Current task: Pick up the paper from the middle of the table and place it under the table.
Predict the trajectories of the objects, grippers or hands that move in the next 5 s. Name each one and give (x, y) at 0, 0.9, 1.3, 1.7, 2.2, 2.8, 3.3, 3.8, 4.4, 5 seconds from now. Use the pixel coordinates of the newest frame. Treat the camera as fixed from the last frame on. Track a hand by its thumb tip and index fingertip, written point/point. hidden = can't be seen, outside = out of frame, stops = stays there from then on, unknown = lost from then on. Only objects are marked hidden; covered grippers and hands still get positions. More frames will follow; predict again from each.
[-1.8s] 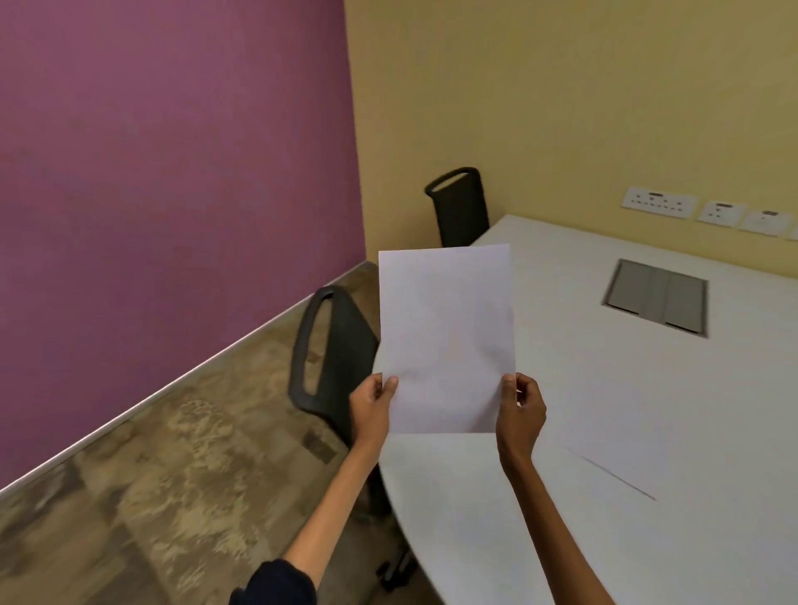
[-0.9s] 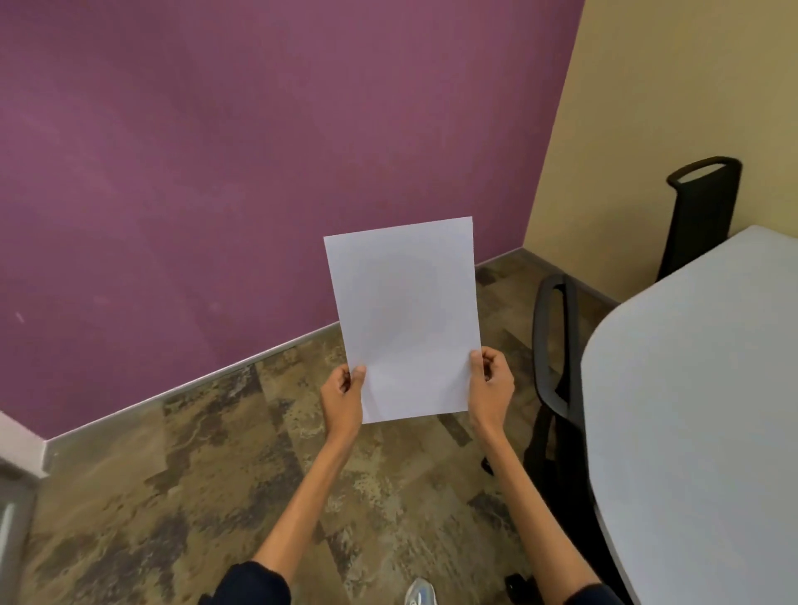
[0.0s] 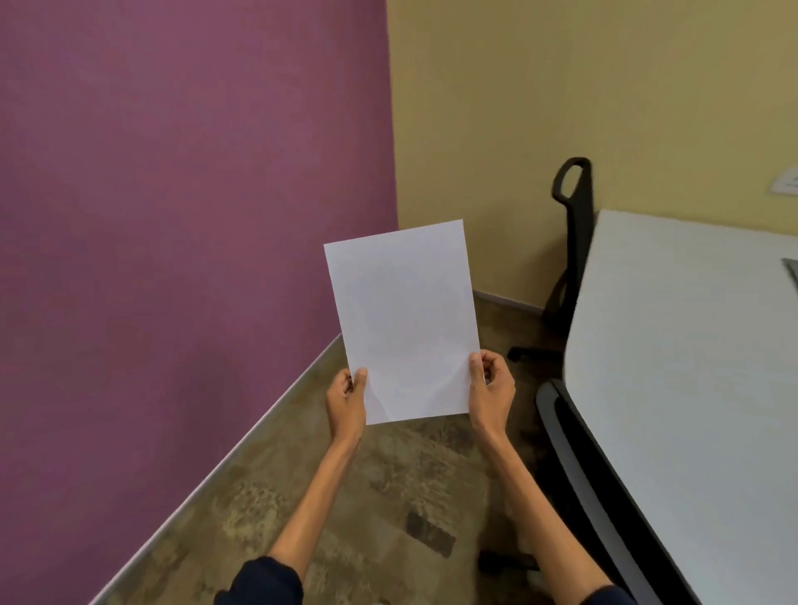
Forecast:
white paper sheet: (407, 324) (731, 360) (787, 462) (743, 497) (724, 516) (721, 509) (721, 518) stops
left hand: (362, 369)/(365, 387) (650, 339)/(642, 346) (697, 420)/(700, 405) (682, 449)/(675, 428) (668, 470)/(660, 448) (670, 470)/(671, 451) (664, 494)/(710, 475) (664, 491)/(710, 475) (671, 484)/(707, 474) outside
right hand: (474, 354)/(470, 357) (779, 423)/(779, 426) outside (773, 561)/(791, 580) (752, 579)/(775, 596) (748, 571)/(771, 585) (694, 534)/(765, 549) (692, 530)/(763, 546) (707, 526)/(777, 552) outside

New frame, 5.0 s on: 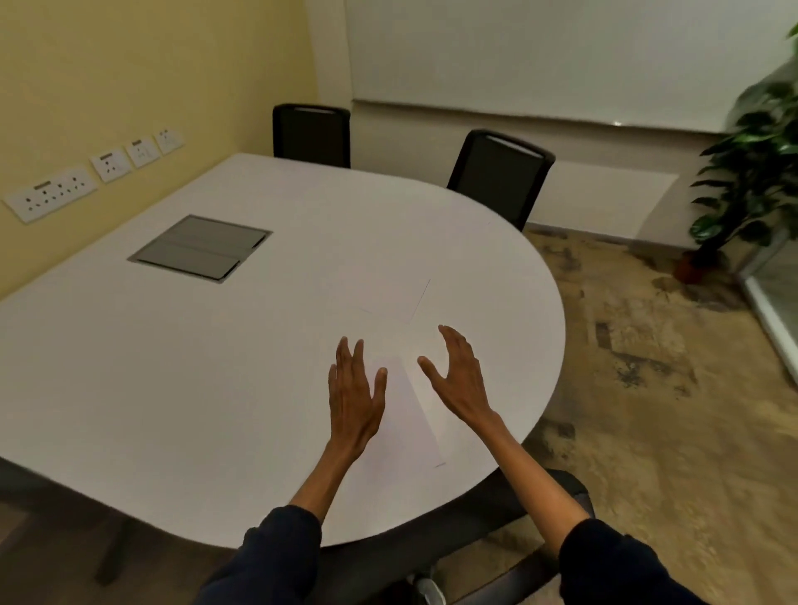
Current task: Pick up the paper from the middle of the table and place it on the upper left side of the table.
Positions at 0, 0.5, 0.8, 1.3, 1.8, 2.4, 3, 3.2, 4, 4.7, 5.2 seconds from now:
white paper sheet: (380, 289) (380, 289) (380, 289) (380, 289) (380, 289) (380, 289) (380, 289) (380, 289) (381, 285) (380, 259) (385, 240)
left hand: (381, 371)/(358, 342) (472, 337)/(437, 297) (569, 329)/(527, 291) (594, 296)/(559, 268) (515, 246)/(484, 235) (438, 260)/(409, 269) (406, 274)/(383, 282) (396, 282)/(376, 291) (394, 304)/(375, 314) (378, 279)/(387, 286) (394, 260)/(406, 269)
right hand: (422, 357)/(443, 327) (522, 323)/(552, 290) (606, 322)/(631, 283) (645, 287)/(658, 257) (563, 231)/(559, 212) (464, 231)/(455, 220) (424, 248)/(416, 242) (414, 254)/(408, 249) (403, 277)/(399, 272) (406, 258)/(414, 252) (405, 229)/(406, 233)

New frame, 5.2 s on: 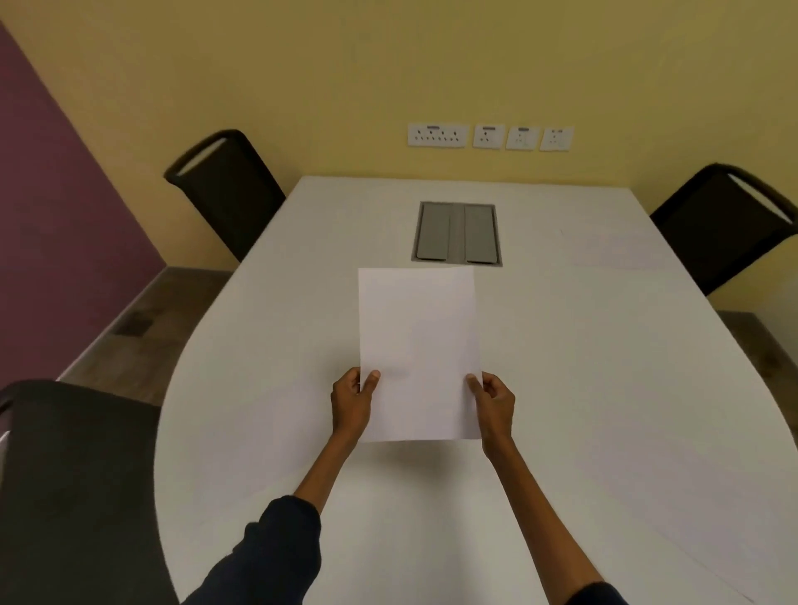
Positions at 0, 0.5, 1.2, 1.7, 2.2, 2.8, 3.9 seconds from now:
white paper sheet: (419, 353) (267, 366) outside outside outside (40, 211) (249, 143)
left hand: (377, 372)/(365, 392) (201, 415)/(209, 431) outside outside outside outside/(2, 229) (223, 138)/(223, 139)
right hand: (468, 377)/(468, 383) (333, 391)/(330, 394) outside outside outside (59, 219)/(58, 226) (256, 158)/(253, 168)

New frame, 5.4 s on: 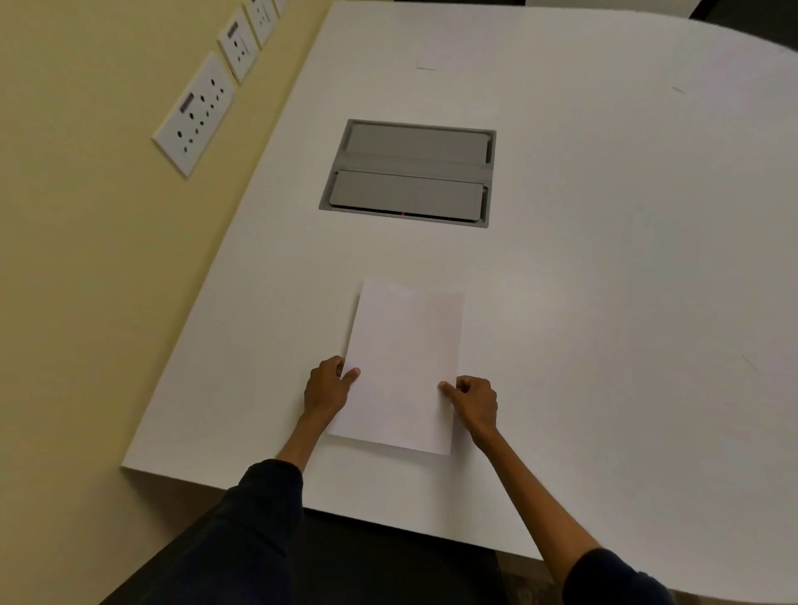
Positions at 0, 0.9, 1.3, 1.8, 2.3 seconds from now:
left hand: (357, 370)/(342, 377) (378, 372)/(359, 343) (387, 381)/(365, 342) stops
right hand: (443, 385)/(452, 402) (434, 387)/(460, 362) (428, 397)/(451, 357) stops

